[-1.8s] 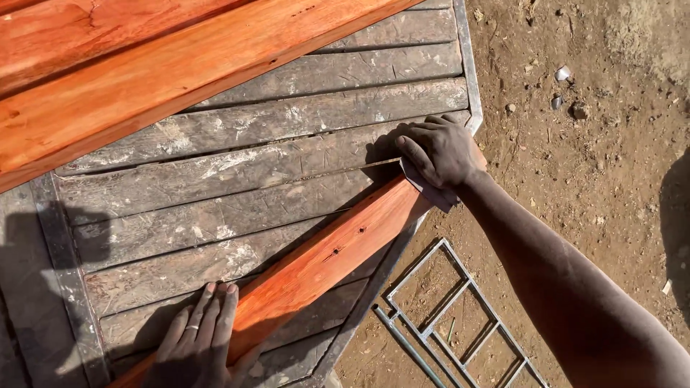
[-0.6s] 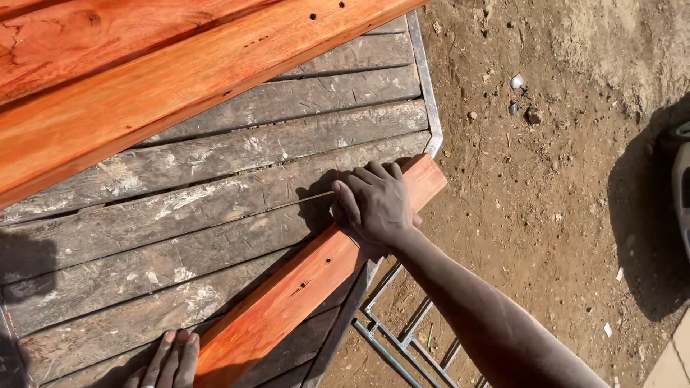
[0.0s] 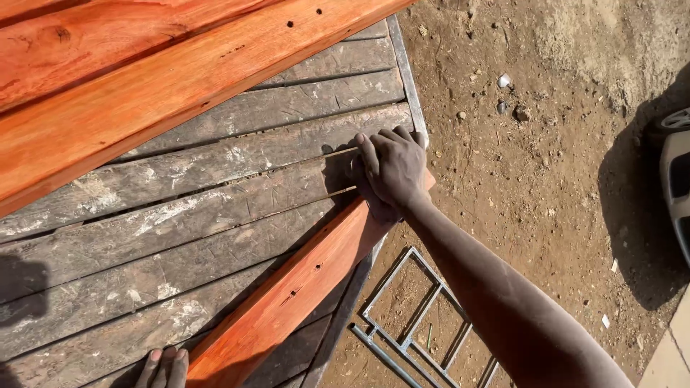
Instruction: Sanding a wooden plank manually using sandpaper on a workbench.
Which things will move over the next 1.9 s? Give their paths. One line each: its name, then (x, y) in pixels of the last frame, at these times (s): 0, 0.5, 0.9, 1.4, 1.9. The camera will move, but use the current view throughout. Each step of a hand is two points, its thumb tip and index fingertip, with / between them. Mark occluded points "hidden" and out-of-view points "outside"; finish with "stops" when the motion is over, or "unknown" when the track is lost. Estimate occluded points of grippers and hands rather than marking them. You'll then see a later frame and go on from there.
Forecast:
long reddish wooden plank: (296, 289) (296, 285) (286, 294) (280, 303) outside
folded sandpaper sheet: (383, 199) (411, 176) (236, 362) (228, 369) outside
left hand: (189, 368)/(180, 354) (186, 352)/(184, 352) outside/(167, 370) outside/(168, 366) outside
right hand: (358, 137)/(372, 159) (394, 124)/(413, 138) (128, 369)/(167, 342) (157, 368)/(162, 308) (119, 379)/(178, 324)

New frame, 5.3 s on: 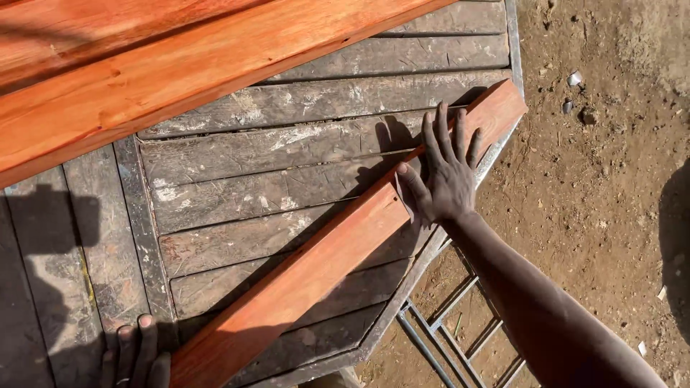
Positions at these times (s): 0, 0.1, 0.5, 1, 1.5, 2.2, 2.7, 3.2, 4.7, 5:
long reddish wooden plank: (323, 259) (322, 256) (317, 254) (290, 261) (268, 291) (244, 300) (271, 283) (289, 260) outside outside
folded sandpaper sheet: (420, 196) (446, 167) (294, 262) (276, 271) (194, 350) (197, 331) (159, 374) (159, 354) outside outside
left hand: (165, 364)/(163, 352) (175, 362)/(169, 350) (249, 357)/(194, 336) (288, 345)/(208, 283) outside/(115, 355) outside/(109, 375) outside/(100, 369) (170, 379)/(125, 336) outside outside
right hand: (399, 168)/(427, 113) (416, 129)/(463, 85) (259, 241)/(260, 182) (226, 244)/(229, 182) (123, 325)/(130, 250) (169, 319)/(169, 257) (132, 384)/(107, 338) (117, 373)/(100, 318) outside/(209, 378) outside

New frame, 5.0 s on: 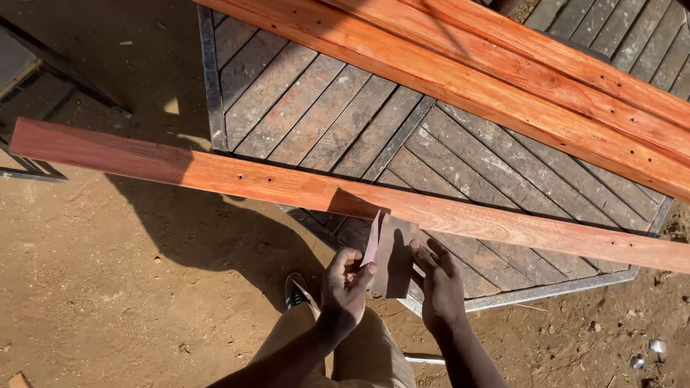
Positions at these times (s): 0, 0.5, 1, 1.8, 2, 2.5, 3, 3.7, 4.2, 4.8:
long reddish wooden plank: (345, 198) (317, 192) (315, 156) (273, 130) (288, 142) (295, 145) (286, 139) (274, 132) (208, 83) (185, 78)
folded sandpaper sheet: (388, 255) (418, 230) (390, 211) (279, 139) (283, 152) (272, 153) (295, 167) (361, 190) (231, 107) (203, 104)
left hand: (372, 265)/(367, 265) (106, 117)/(50, 162) (219, 81)/(198, 115) (209, 71)/(216, 90) (209, 74)/(209, 93) (212, 75)/(199, 95) (207, 75)/(206, 88) (197, 70)/(186, 74) (85, 31)/(121, 14) (90, 45)/(134, 29)
right hand: (421, 256)/(425, 238) (433, 207)/(424, 207) (380, 185)/(388, 170) (267, 109)/(270, 78) (271, 122)/(272, 92) (262, 129)/(265, 95) (278, 169)/(290, 122) (351, 176)/(354, 143) (223, 95)/(231, 61) (200, 86)/(199, 50)

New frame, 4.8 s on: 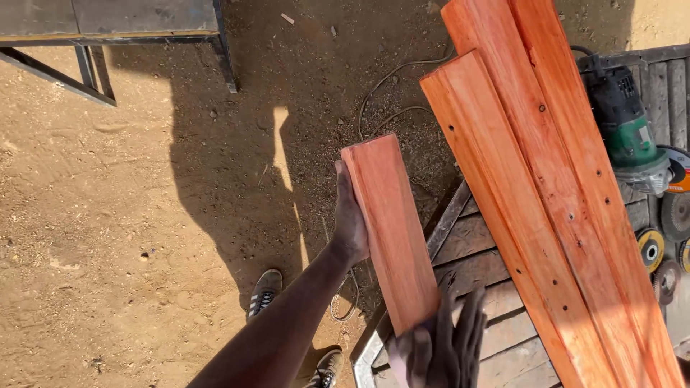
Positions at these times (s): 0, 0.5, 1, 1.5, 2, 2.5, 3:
long reddish wooden plank: (404, 275) (402, 277) (404, 281) (399, 286) (394, 279) (396, 317) (420, 368)
folded sandpaper sheet: (415, 350) (426, 367) (437, 385) (427, 384) (404, 331) (362, 247) outside
left hand: (337, 165)/(381, 152) (343, 145)/(374, 133) (329, 164)/(375, 150) (319, 166)/(360, 146) (329, 165)/(364, 148) (327, 167)/(366, 146) (394, 248)/(353, 209)

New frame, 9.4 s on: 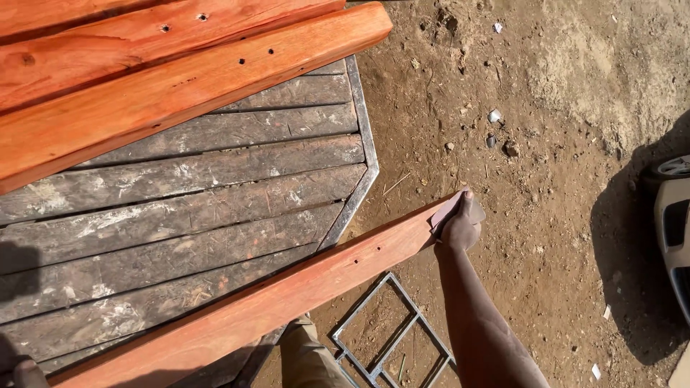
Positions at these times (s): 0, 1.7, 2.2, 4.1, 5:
folded sandpaper sheet: (455, 213) outside outside (230, 332) outside
right hand: (458, 189)/(452, 208) (343, 377)/(345, 356) outside (210, 323)/(231, 312) outside

